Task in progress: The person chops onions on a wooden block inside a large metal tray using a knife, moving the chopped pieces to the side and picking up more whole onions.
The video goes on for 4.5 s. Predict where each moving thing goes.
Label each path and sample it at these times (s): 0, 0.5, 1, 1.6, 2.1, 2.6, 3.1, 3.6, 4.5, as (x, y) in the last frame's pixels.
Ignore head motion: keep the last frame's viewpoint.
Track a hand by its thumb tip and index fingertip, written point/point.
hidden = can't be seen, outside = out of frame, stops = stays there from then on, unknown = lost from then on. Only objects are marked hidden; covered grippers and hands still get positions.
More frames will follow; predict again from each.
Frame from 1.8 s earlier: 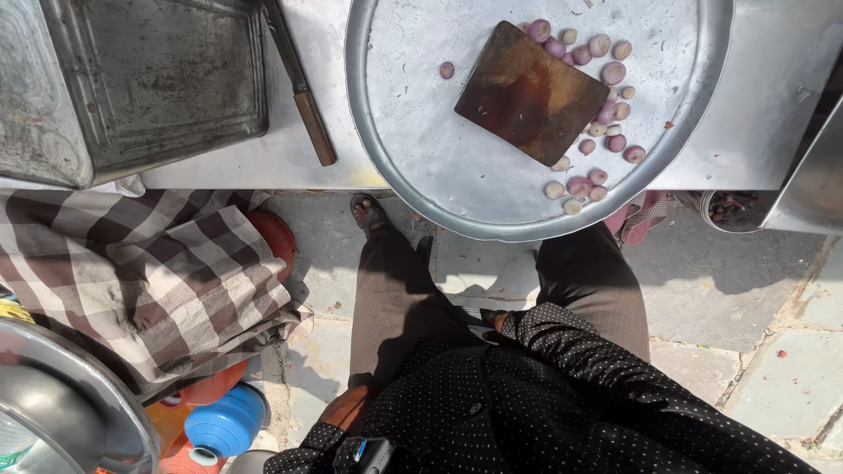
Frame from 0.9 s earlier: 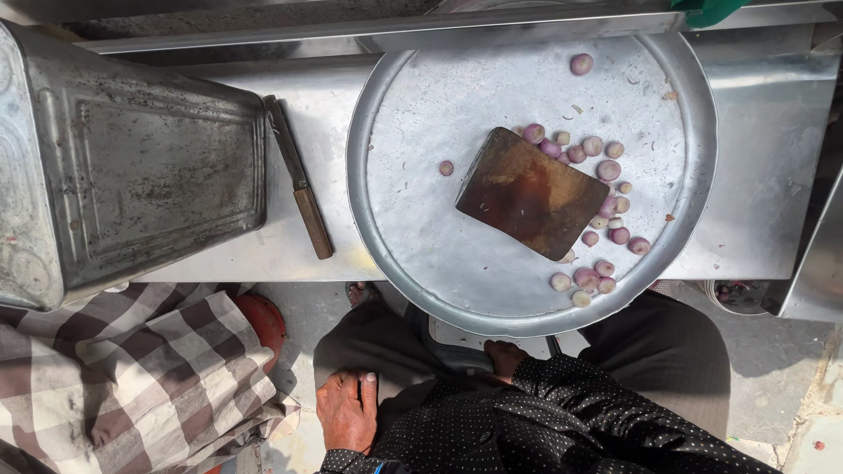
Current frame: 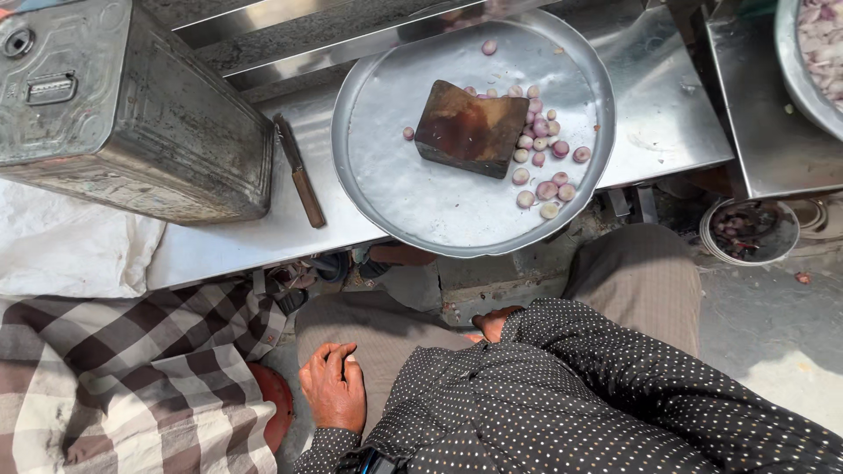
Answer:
wooden-handled knife: (298, 171) (298, 171) (299, 219) (273, 229) (331, 258) (407, 229) (454, 201) (457, 196) (467, 176)
small peeled pink onion: (408, 133) (408, 133) (408, 133) (408, 133) (434, 142) (461, 151) (489, 161) (488, 160) (476, 162)
left hand: (352, 363)/(354, 349) (382, 340)/(374, 330) (333, 240)/(325, 227) (294, 264)/(267, 241) (346, 299)/(340, 280) (420, 267)/(412, 250) (461, 220)/(460, 217) (464, 215)/(466, 220) (472, 207)/(462, 200)
right hand: (485, 335)/(480, 326) (468, 326)/(463, 315) (478, 326)/(468, 319) (427, 272)/(419, 263) (394, 168)/(390, 165) (496, 157)/(498, 146) (491, 162)/(492, 155) (489, 161)/(494, 156) (476, 161)/(478, 156)

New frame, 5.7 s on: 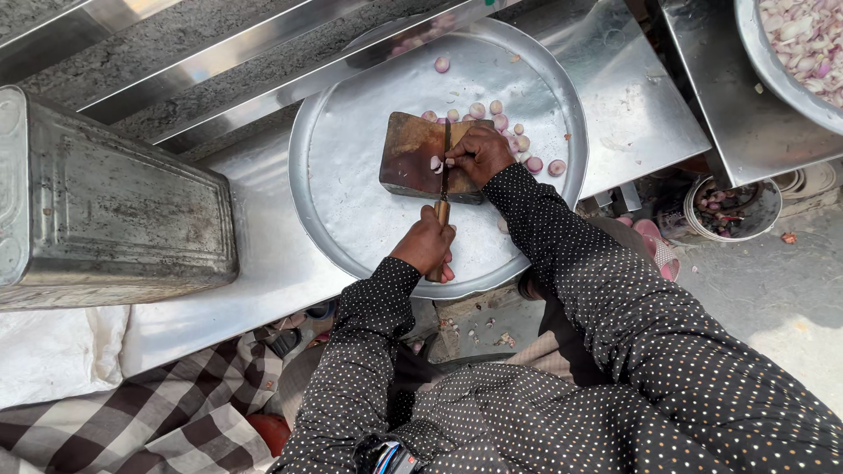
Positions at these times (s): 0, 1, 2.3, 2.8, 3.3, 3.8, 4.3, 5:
wooden-handled knife: (444, 196) (430, 192) (449, 190) (444, 195) (435, 198) (405, 219) (410, 235) (428, 205)
small peeled pink onion: (447, 162) (436, 156) (450, 159) (449, 155) (427, 160) hidden hidden hidden
pale peeled onion: (503, 224) (503, 224) (503, 224) (503, 224) (503, 224) (509, 214) (483, 181) (449, 163)
left hand: (451, 225)/(437, 223) (443, 221)/(432, 221) (460, 223)/(448, 223) (454, 223)/(448, 224) (448, 223)/(438, 223) (422, 246)/(411, 247) (423, 264)/(408, 263) (439, 226)/(427, 235)
right hand: (448, 163)/(449, 159) (444, 157)/(446, 150) (454, 157)/(453, 155) (454, 157)/(450, 152) (452, 154)/(451, 150) (514, 221)/(506, 205) (488, 197)/(487, 175) (449, 169)/(451, 161)

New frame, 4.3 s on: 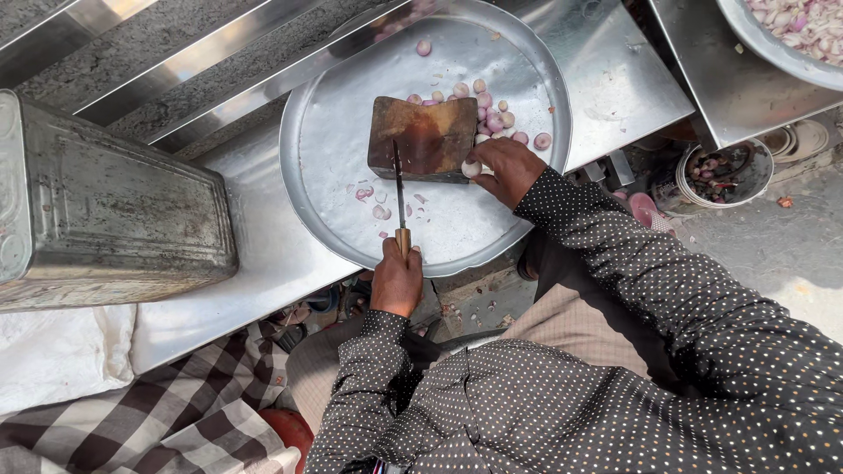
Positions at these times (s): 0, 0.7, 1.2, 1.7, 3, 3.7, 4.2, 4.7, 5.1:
wooden-handled knife: (402, 224) (417, 194) (417, 169) (423, 180) (427, 178) (415, 183) (425, 184) stops
pale peeled onion: (470, 167) (436, 151) (423, 148) (420, 151) (433, 145) (426, 150) stops
left hand: (415, 251)/(402, 252) (429, 213)/(418, 223) (428, 193)/(420, 203) (431, 203)/(417, 208) (441, 204)/(429, 208) (427, 208)/(414, 212) (436, 210)/(419, 211) (441, 208)/(424, 210) (439, 206)/(429, 210)
right hand: (476, 182)/(473, 160) (437, 157)/(439, 150) (421, 146)/(418, 140) (421, 145)/(419, 143) (435, 145)/(433, 141) stops

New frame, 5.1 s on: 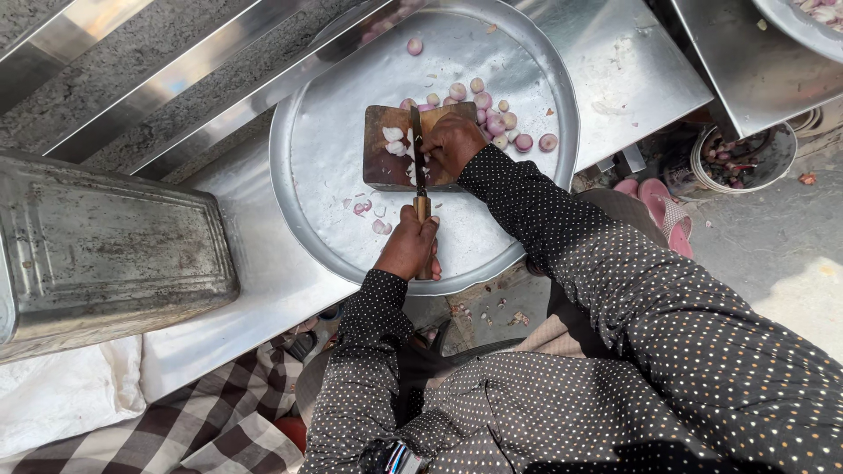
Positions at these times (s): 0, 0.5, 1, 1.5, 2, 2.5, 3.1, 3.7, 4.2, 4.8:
wooden-handled knife: (421, 192) (408, 203) (437, 201) (366, 215) (411, 214) (422, 182) (422, 193) (425, 191) (424, 192) (416, 193)
peeled purple onion: (548, 142) (548, 142) (547, 136) (468, 136) (430, 151) (429, 156) stops
left hand: (438, 217)/(427, 221) (424, 225)/(415, 235) (450, 229)/(436, 232) (389, 234)/(379, 242) (426, 237)/(412, 240) (435, 209)/(421, 214) (433, 222)/(417, 223) (442, 217)/(426, 219) (440, 218)/(428, 223) (432, 217)/(423, 221)
right hand: (431, 150)/(424, 147) (425, 146)/(419, 136) (542, 141)/(539, 125) (470, 144)/(457, 123) (434, 153)/(435, 150) (429, 155)/(427, 150) stops

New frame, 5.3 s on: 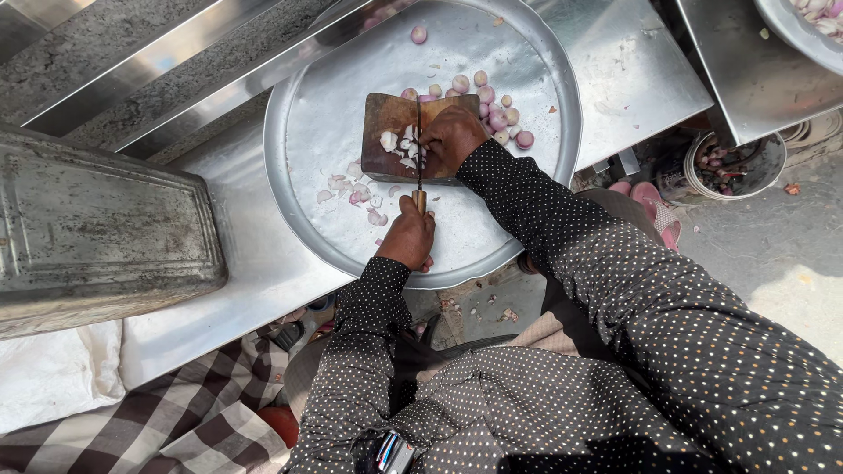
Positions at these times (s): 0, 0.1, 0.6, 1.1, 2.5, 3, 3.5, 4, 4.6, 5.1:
wooden-handled knife: (419, 186) (422, 184) (423, 187) (409, 189) (397, 201) (412, 185) (414, 188) (416, 187) (425, 187) (428, 187)
peeled pink onion: (498, 121) (498, 121) (498, 121) (498, 121) (426, 150) (422, 149) (423, 152) (422, 151) (427, 148) (429, 147)
left hand: (433, 213)/(417, 213) (435, 212)/(417, 214) (437, 212)/(425, 215) (425, 215)/(412, 221) (414, 228)/(398, 228) (424, 210)/(411, 213) (426, 217)/(409, 214) (431, 214)/(414, 216) (437, 217)/(419, 219) (440, 216)/(426, 217)

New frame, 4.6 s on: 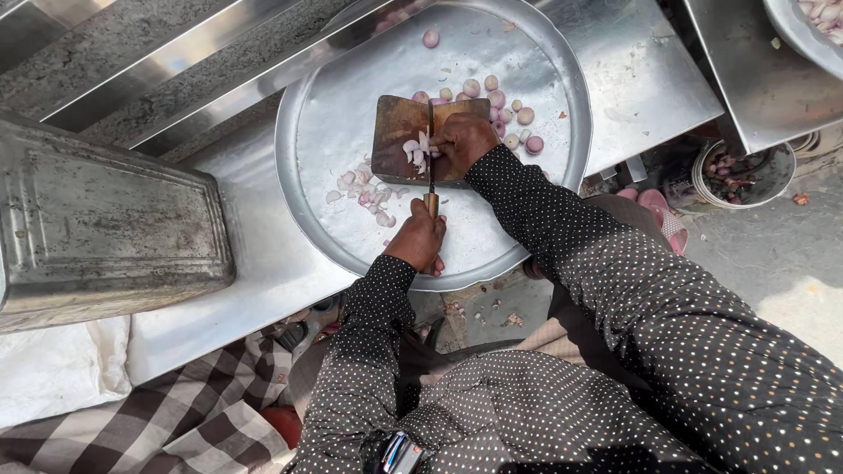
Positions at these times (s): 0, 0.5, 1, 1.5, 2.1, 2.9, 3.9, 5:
peeled purple onion: (533, 144) (533, 144) (533, 144) (533, 144) (533, 144) (533, 144) (517, 129) (422, 147)
left hand: (443, 219)/(425, 220) (447, 217)/(432, 219) (447, 219)/(435, 218) (431, 216)/(416, 220) (437, 215)/(421, 215) (444, 213)/(431, 217) (432, 218)/(418, 222) (433, 205)/(420, 209)
right hand: (436, 146)/(435, 143) (438, 145)/(435, 142) (435, 146)/(431, 141) (434, 149)/(426, 138) (436, 147)/(433, 148) (433, 144)/(430, 146) (512, 142)/(520, 125) (421, 145)/(419, 142)

